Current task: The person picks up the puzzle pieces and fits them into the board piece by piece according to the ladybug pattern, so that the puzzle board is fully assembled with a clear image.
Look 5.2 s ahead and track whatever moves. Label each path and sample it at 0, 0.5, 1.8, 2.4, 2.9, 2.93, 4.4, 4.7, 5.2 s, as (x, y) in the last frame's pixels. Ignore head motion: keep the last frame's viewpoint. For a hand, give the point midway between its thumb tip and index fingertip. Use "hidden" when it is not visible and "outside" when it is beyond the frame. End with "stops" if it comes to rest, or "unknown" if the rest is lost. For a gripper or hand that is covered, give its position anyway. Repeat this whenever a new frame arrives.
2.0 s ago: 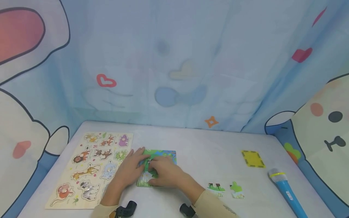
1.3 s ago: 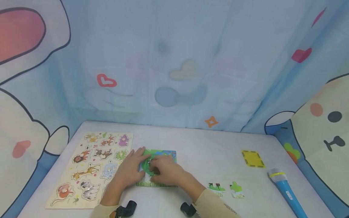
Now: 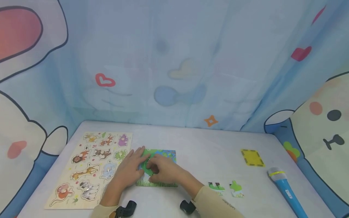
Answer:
puzzle piece with ladybug legs: (216, 188) (216, 188) (216, 188) (215, 187) (213, 184) (213, 184) (159, 178) stops
right hand: (158, 172) (158, 175) (207, 167) (218, 181) (221, 183) (220, 182) (167, 176) stops

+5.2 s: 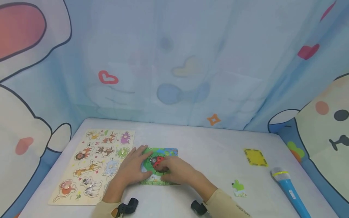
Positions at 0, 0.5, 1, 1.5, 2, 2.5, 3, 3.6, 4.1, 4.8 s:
light green and white puzzle piece: (238, 188) (238, 188) (238, 188) (239, 188) (239, 188) (239, 188) (237, 187) (224, 180) (208, 177) (183, 173)
right hand: (169, 173) (173, 175) (179, 172) (207, 168) (229, 173) (240, 186) (240, 187) (227, 180) (212, 177) (189, 172)

